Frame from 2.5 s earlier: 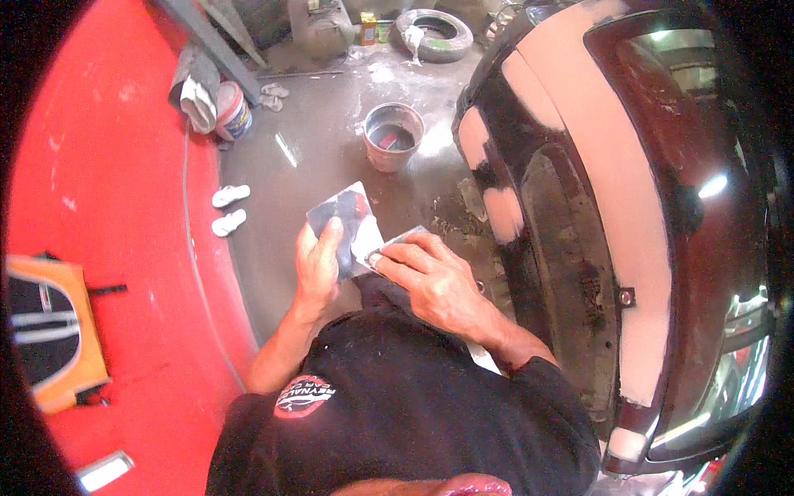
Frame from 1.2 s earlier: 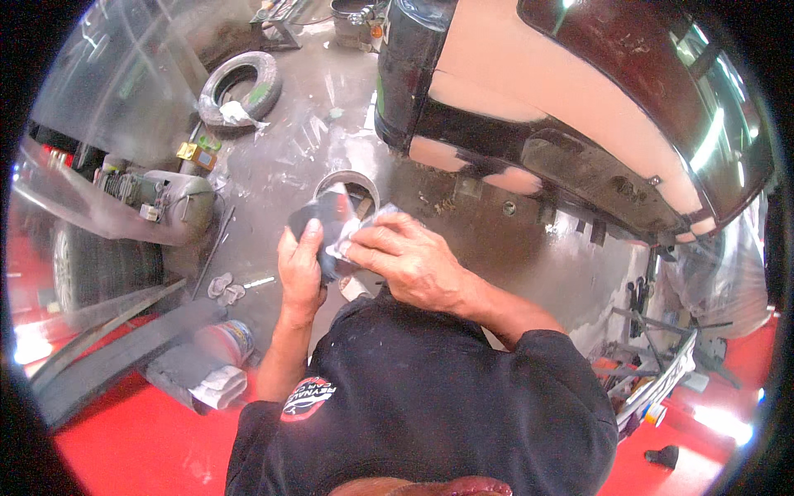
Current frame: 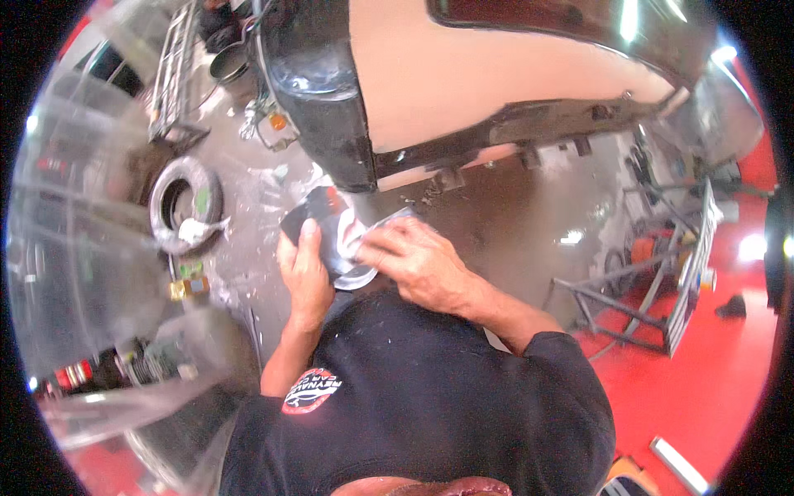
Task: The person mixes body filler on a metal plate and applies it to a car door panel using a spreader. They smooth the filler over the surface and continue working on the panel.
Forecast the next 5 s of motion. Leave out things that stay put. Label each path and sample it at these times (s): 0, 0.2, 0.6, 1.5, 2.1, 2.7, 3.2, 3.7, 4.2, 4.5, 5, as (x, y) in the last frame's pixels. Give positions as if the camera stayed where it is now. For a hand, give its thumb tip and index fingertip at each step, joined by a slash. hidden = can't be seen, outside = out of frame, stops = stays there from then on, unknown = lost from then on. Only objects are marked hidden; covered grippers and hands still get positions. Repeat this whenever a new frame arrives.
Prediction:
metal mixing plate: (326, 233) (315, 237) (283, 238) (291, 223) (283, 197) (287, 229) (292, 232) (294, 224) (292, 227) (287, 224) (280, 224)
metal filler spreader: (387, 236) (374, 218) (313, 266) (342, 239) (315, 257) (310, 252) (320, 261) (354, 234) (362, 239) (316, 263) (340, 237)
left hand: (310, 222)/(313, 204) (294, 221)/(307, 205) (274, 225)/(293, 213) (274, 203)/(293, 193) (271, 192)/(281, 176) (273, 213)/(289, 199) (285, 215)/(303, 201) (281, 202)/(298, 195) (278, 204)/(299, 199) (276, 208)/(296, 196) (265, 207)/(282, 196)
right hand: (397, 258)/(370, 239) (368, 269)/(338, 249) (311, 294)/(285, 271) (326, 275)/(307, 252) (322, 291)/(296, 263) (309, 285)/(285, 258) (320, 286)/(298, 266) (350, 264)/(339, 236) (355, 270)/(342, 246) (327, 288)/(300, 264) (344, 266)/(327, 238)

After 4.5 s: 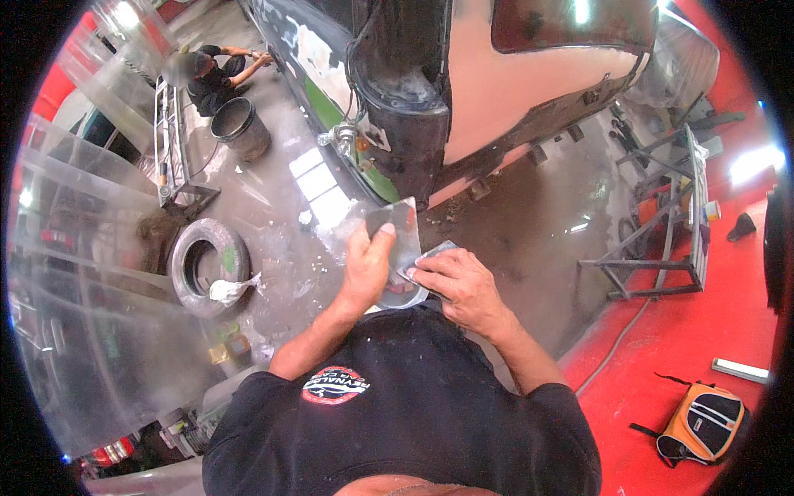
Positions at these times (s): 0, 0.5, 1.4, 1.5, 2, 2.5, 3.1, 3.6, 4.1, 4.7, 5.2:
metal mixing plate: (395, 238) (386, 240) (391, 227) (387, 221) (402, 228) (422, 241) (406, 230) (428, 237) (430, 211) (446, 219) (455, 218)
metal filler spreader: (431, 267) (449, 238) (439, 266) (437, 258) (448, 251) (458, 239) (455, 235) (490, 234) (474, 258) (476, 252) (481, 238)
left hand: (384, 223)/(396, 212) (369, 226)/(381, 215) (374, 213)/(380, 202) (377, 211)/(383, 199) (395, 217)/(401, 206) (407, 219)/(417, 217) (392, 213)/(402, 205) (416, 217)/(423, 210) (414, 192)/(420, 184) (443, 209)/(446, 201) (454, 214)/(459, 203)
right hand: (442, 288)/(417, 271) (454, 265)/(440, 240) (452, 290)/(428, 276) (453, 290)/(431, 272) (452, 278)/(427, 256) (455, 273)/(447, 247) (455, 270)/(446, 243) (483, 267)/(474, 247) (474, 286)/(460, 266) (481, 280)/(464, 257) (479, 266)/(467, 238)

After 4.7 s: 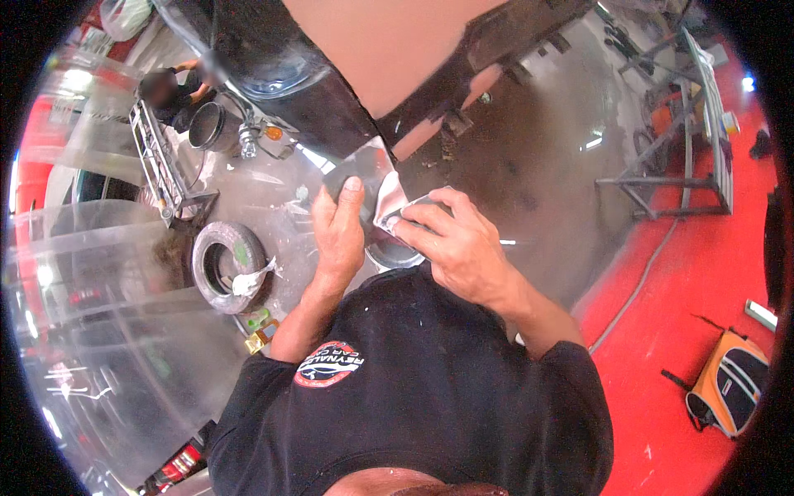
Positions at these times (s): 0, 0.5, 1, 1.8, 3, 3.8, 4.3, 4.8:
metal mixing plate: (368, 188) (380, 185) (376, 175) (397, 150) (246, 129) (353, 122) (362, 151) (341, 161)
metal filler spreader: (413, 217) (414, 201) (415, 177) (457, 169) (347, 151) (398, 138) (395, 188) (409, 154)
left hand: (359, 179)/(367, 168) (373, 182)/(385, 165) (358, 163)/(371, 150) (384, 144)/(393, 128) (231, 127)/(251, 99) (341, 117)/(367, 97) (349, 119)/(376, 112) (327, 128)/(355, 119)
right hand: (428, 247)/(397, 227) (423, 231)/(393, 206) (429, 227)/(392, 205) (472, 202)/(443, 186) (362, 203)/(319, 165) (396, 179)/(366, 142) (417, 208)/(377, 173) (418, 202)/(379, 171)

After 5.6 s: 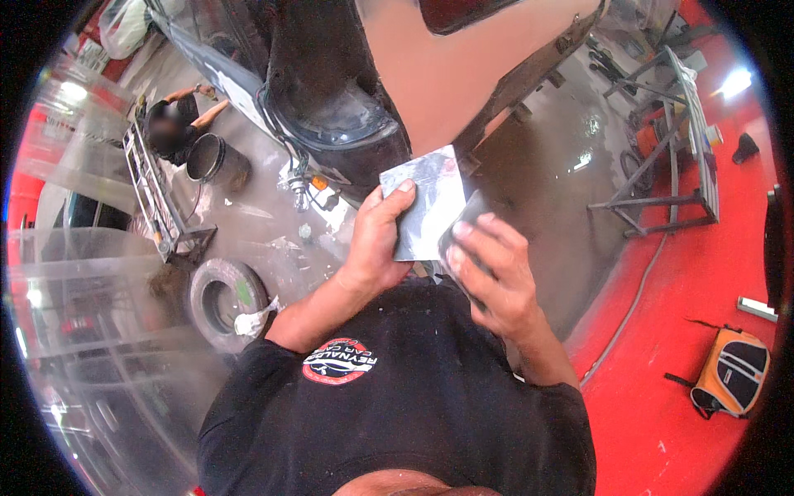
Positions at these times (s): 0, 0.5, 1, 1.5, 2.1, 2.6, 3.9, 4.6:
metal mixing plate: (424, 205) (435, 228) (421, 206) (418, 208) (398, 176) (429, 185) (447, 183) (447, 195)
metal filler spreader: (464, 233) (493, 218) (476, 248) (493, 201) (461, 224) (467, 193) (474, 222) (523, 211)
left hand: (409, 182)/(422, 169) (420, 196)/(437, 188) (408, 189)/(416, 174) (396, 182)/(412, 170) (392, 171)/(401, 146) (412, 186)/(428, 163) (443, 185)/(447, 170) (433, 173)/(440, 161)
right hand: (462, 277)/(453, 253) (494, 256)/(472, 235) (473, 278)/(455, 256) (499, 231)/(477, 207) (464, 252)/(439, 231) (463, 245)/(448, 206) (467, 262)/(458, 227) (513, 241)/(513, 214)

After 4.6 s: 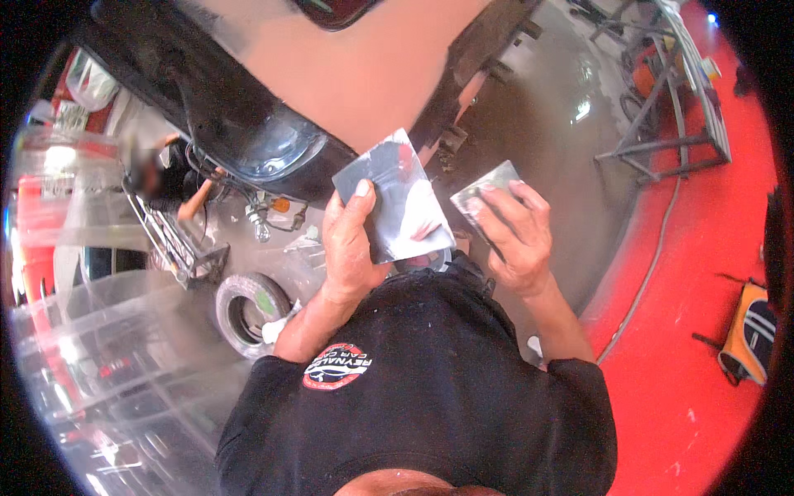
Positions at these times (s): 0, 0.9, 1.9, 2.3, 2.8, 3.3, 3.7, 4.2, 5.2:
metal mixing plate: (393, 201) (355, 183) (380, 195) (375, 197) (337, 172) (240, 206) (241, 259) (236, 271) (249, 260)
metal filler spreader: (489, 198) (469, 212) (442, 225) (446, 175) (420, 194) (456, 147) (392, 109) (384, 75) (322, 16)
left hand: (370, 183)/(382, 164) (334, 180)/(332, 156) (366, 189)/(376, 162) (344, 175)/(364, 158) (322, 178)/(320, 142) (228, 224)/(218, 205) (219, 268)/(218, 251) (212, 281)/(214, 263) (224, 257)/(231, 243)
right hand: (485, 232)/(474, 206) (470, 242)/(454, 222) (449, 253)/(415, 239) (458, 215)/(427, 199) (428, 231)/(397, 212) (480, 145)/(472, 108) (416, 97)/(405, 59) (404, 69)/(382, 46) (321, 33)/(331, 7)

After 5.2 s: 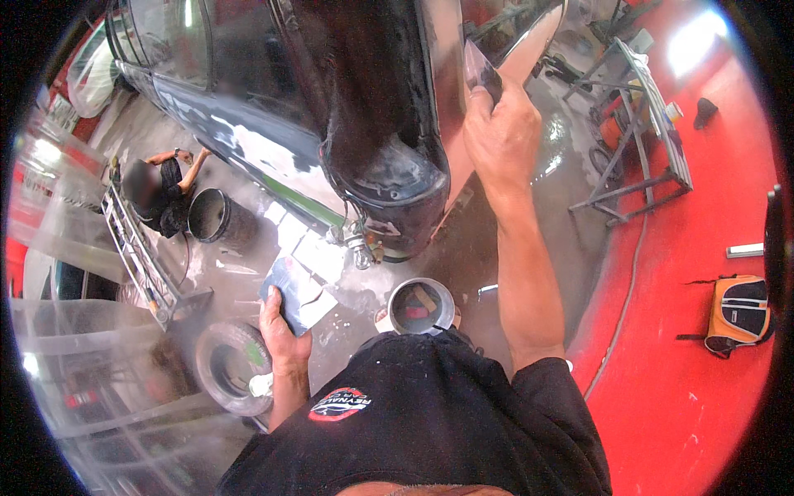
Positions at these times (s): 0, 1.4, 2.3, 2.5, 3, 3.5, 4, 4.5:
metal mixing plate: (299, 294) (296, 283) (298, 286) (297, 287) (297, 290) (297, 287) (301, 284) (321, 312)
metal filler spreader: (481, 74) (470, 45) (456, 26) (456, 67) (486, 88) (453, 96) (495, 139) (462, 7)
left hand: (271, 288)/(278, 273) (271, 276)/(279, 263) (273, 278)/(282, 264) (273, 279)/(282, 265) (272, 283)/(284, 267) (272, 279)/(283, 266) (276, 277)/(285, 264) (293, 314)/(295, 301)
right hand: (484, 88)/(484, 69) (472, 63)/(472, 35) (456, 50)/(456, 25) (464, 90)/(461, 53) (489, 107)/(490, 83) (458, 125)/(466, 87) (491, 151)/(487, 106) (482, 14)/outside

